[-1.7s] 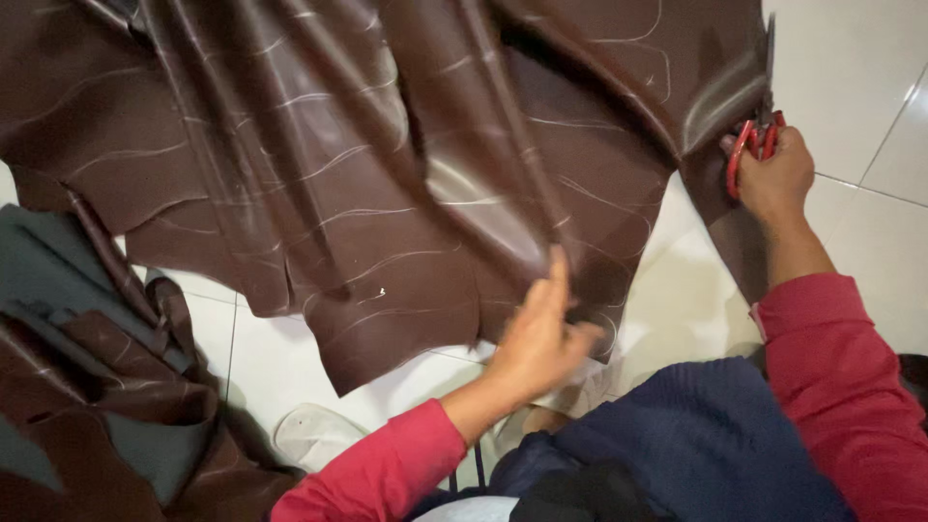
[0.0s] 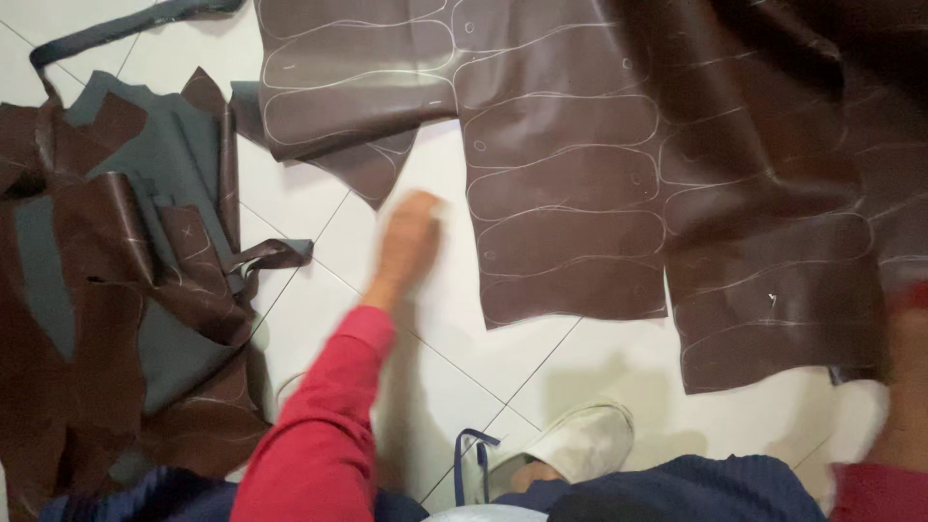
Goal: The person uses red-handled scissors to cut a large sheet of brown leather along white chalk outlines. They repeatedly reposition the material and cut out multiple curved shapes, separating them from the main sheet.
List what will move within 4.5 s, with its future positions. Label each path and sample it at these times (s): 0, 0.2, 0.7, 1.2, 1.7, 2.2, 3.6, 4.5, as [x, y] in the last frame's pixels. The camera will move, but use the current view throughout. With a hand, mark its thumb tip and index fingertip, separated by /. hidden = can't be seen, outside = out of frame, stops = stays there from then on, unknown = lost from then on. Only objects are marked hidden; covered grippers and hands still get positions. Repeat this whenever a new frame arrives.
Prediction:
red-handled scissors: hidden [639, 308] [603, 342] [595, 368] [599, 375] [675, 255] [755, 386] [692, 312]
large chalk-marked brown leather sheet: [638, 160] [638, 160] [593, 197] [577, 229] [567, 236] [562, 210] [603, 191] [598, 194]
left hand: [447, 220]/[450, 199] [374, 215]/[354, 178] [448, 306]/[443, 304] [409, 269]/[380, 226] [400, 292]/[375, 242] [354, 309]/[326, 254] [437, 465]/[440, 436] [341, 245]/[336, 231]

